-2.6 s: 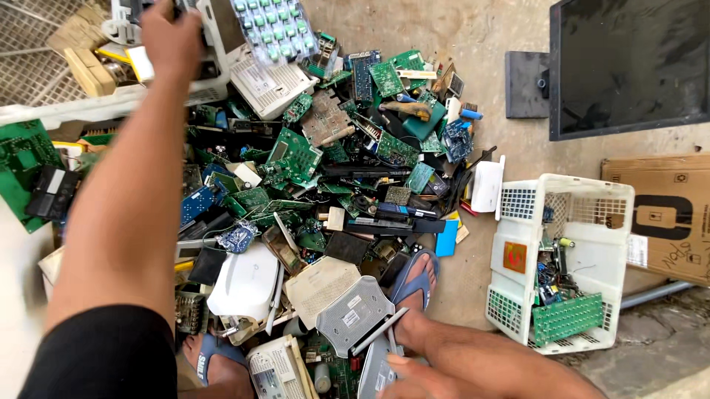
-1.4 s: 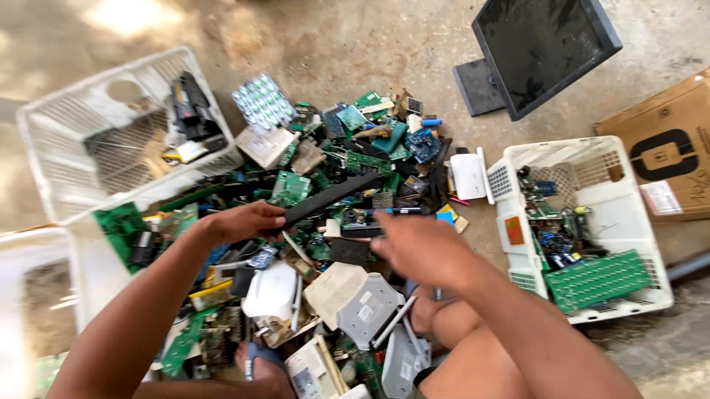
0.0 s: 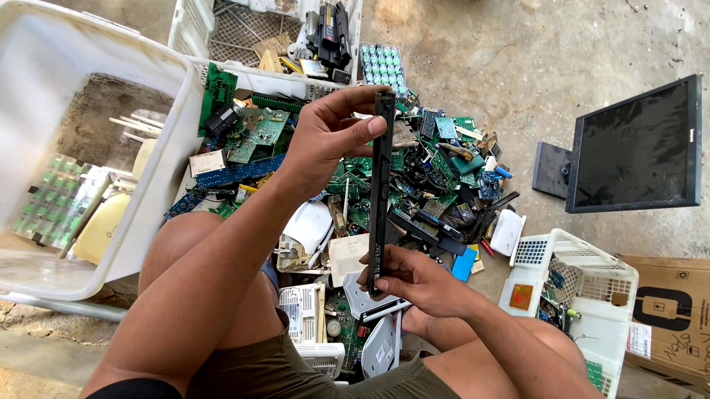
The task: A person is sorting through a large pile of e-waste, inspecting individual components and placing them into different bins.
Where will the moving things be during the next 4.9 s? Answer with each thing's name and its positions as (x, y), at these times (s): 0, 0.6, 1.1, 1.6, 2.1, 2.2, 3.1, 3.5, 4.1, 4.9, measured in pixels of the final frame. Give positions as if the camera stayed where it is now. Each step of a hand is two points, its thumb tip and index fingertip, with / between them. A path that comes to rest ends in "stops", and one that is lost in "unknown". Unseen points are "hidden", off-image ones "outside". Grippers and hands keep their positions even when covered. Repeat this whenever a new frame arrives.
slim black laptop battery: (380, 194) (389, 200) (389, 201) (386, 185) (426, 158) (423, 160) (384, 178) (403, 164) (393, 167) (413, 165)
left hand: (383, 123)/(385, 89) (390, 125)/(400, 95) (392, 125)/(402, 99) (385, 121)/(390, 107) (421, 240)/(416, 181) (421, 229)/(419, 189) (361, 88)/(383, 84) (418, 202)/(400, 88) (376, 93)/(391, 91) (424, 202)/(408, 117)
right hand: (377, 282)/(361, 266) (378, 293)/(366, 274) (381, 290)/(365, 271) (382, 280)/(382, 253) (398, 253)/(400, 230) (398, 254)/(399, 230) (392, 275)/(387, 251) (417, 252)/(405, 223) (410, 251)/(400, 219) (402, 256)/(396, 233)

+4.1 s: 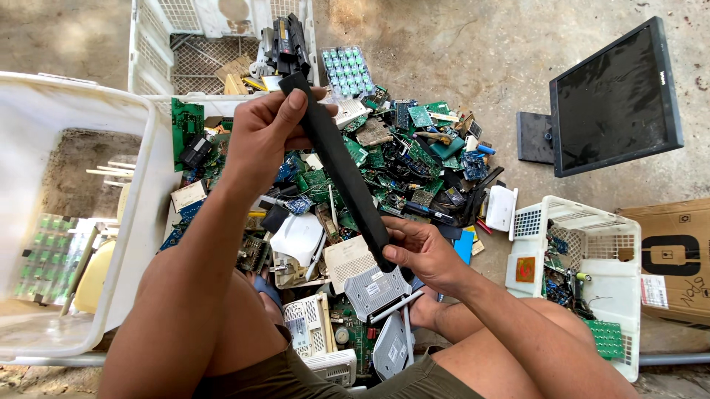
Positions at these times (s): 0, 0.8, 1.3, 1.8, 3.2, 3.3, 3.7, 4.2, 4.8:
slim black laptop battery: (338, 172) (364, 165) (358, 174) (358, 162) (304, 39) stops
dirty brown circuit board: (373, 131) (373, 131) (373, 131) (373, 131) (373, 131) (373, 131) (376, 132) (381, 120) (386, 155)
left hand: (309, 101)/(328, 96) (383, 199)/(355, 117) (349, 128)/(352, 128) (374, 177)/(366, 164) (302, 54)/(295, 44) (310, 51)/(306, 42) (370, 149)/(379, 147) (359, 111)/(356, 104) (315, 159)/(321, 144)
right hand: (383, 249)/(371, 219) (376, 255)/(368, 233) (383, 262)/(373, 225) (370, 242)/(365, 216) unknown

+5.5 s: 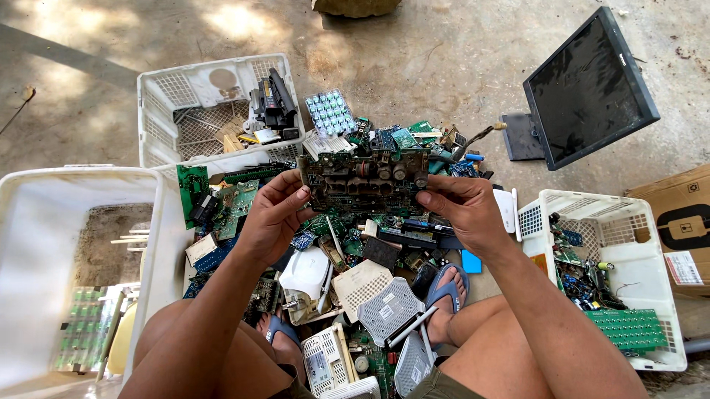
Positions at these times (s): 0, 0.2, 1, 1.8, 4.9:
dirty brown circuit board: (364, 183) (369, 181) (370, 184) (369, 184) (627, 295)
left hand: (301, 194)/(306, 178) (304, 194)/(309, 178) (307, 189)/(315, 171) (307, 193)/(313, 172) (330, 220)/(323, 215)
right hand: (426, 194)/(422, 178) (429, 192)/(422, 178) (425, 199)/(422, 183) (427, 192)/(421, 181) (640, 316)/(640, 318)

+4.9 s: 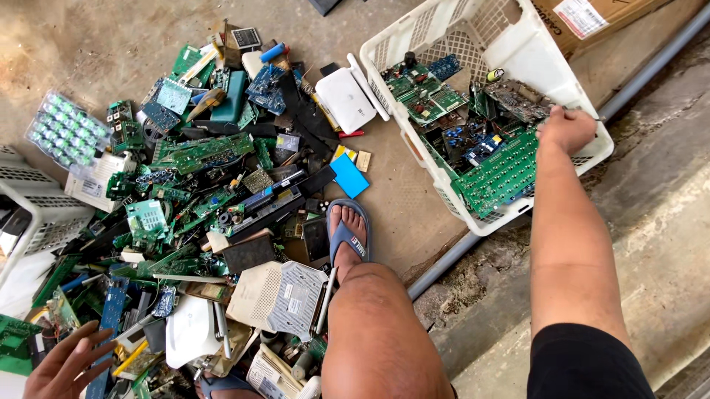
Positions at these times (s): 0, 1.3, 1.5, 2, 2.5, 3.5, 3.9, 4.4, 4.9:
dirty brown circuit board: (519, 100) (503, 109) stops
notched black laptop battery: hidden (29, 275) outside outside outside outside outside outside outside
left hand: (108, 320)/(109, 309) outside outside outside outside outside outside outside outside
right hand: (547, 106)/(546, 109) (108, 272)/(134, 252) outside/(80, 380) outside outside outside outside outside outside

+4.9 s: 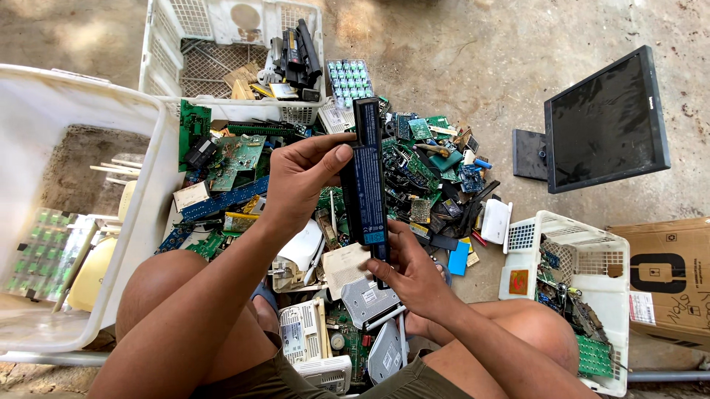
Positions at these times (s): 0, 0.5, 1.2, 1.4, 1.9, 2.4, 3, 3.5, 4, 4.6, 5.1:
notched black laptop battery: (367, 188) (373, 178) (310, 199) (334, 175) (337, 168) (325, 189) (322, 108) (256, 61) (266, 61) stops
long blue circuit board with knobs: (226, 201) (226, 201) (226, 201) (226, 201) (226, 201) (226, 201) (226, 201) (226, 201) (226, 201) (267, 168) (404, 139)
left hand: (345, 153)/(348, 133) (397, 221)/(376, 174) (297, 111)/(312, 86) (360, 176)/(328, 85) (363, 180)/(324, 90) (289, 168)/(292, 162) (326, 161)/(326, 160) (244, 78)/(242, 85) (271, 97)/(265, 93) (280, 198)/(283, 180) (295, 94)/(315, 57)
right hand: (371, 264)/(374, 226) (387, 250)/(387, 212) (355, 287)/(341, 269) (369, 274)/(354, 255) (370, 273)/(358, 248) (413, 225)/(404, 208) (438, 178)/(438, 157) (477, 254)/(472, 237) (500, 264)/(490, 253) (464, 237)/(460, 211) (406, 235)/(397, 203)

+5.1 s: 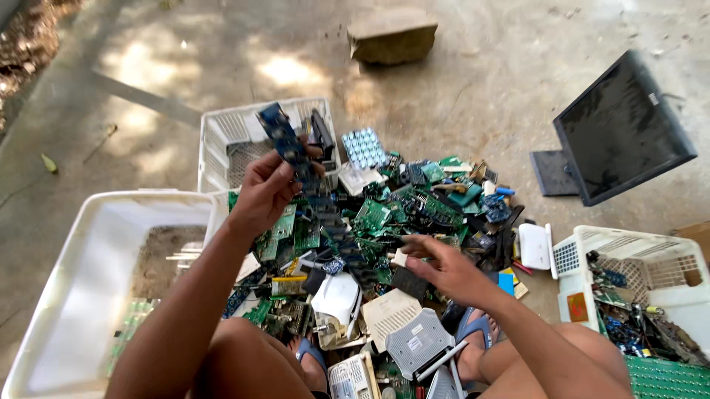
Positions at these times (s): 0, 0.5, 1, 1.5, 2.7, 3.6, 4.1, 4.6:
long blue circuit board with knobs: (314, 188) (361, 321) (423, 190) (458, 184) (445, 186) (472, 206) (469, 212) (463, 212)
left hand: (299, 170)/(310, 143) (297, 193)/(301, 170) (286, 180)/(327, 167) (283, 177)/(314, 172) (269, 176)/(293, 166) (333, 196)/(319, 165) (357, 191)/(337, 168) (377, 205)/(342, 168)
right hand: (410, 262)/(402, 237) (460, 243)/(453, 222) (523, 178)/(521, 156) (529, 198)/(526, 190) (510, 209)/(511, 178) (520, 199)/(534, 175) (515, 189)/(534, 176) (508, 201)/(542, 166)

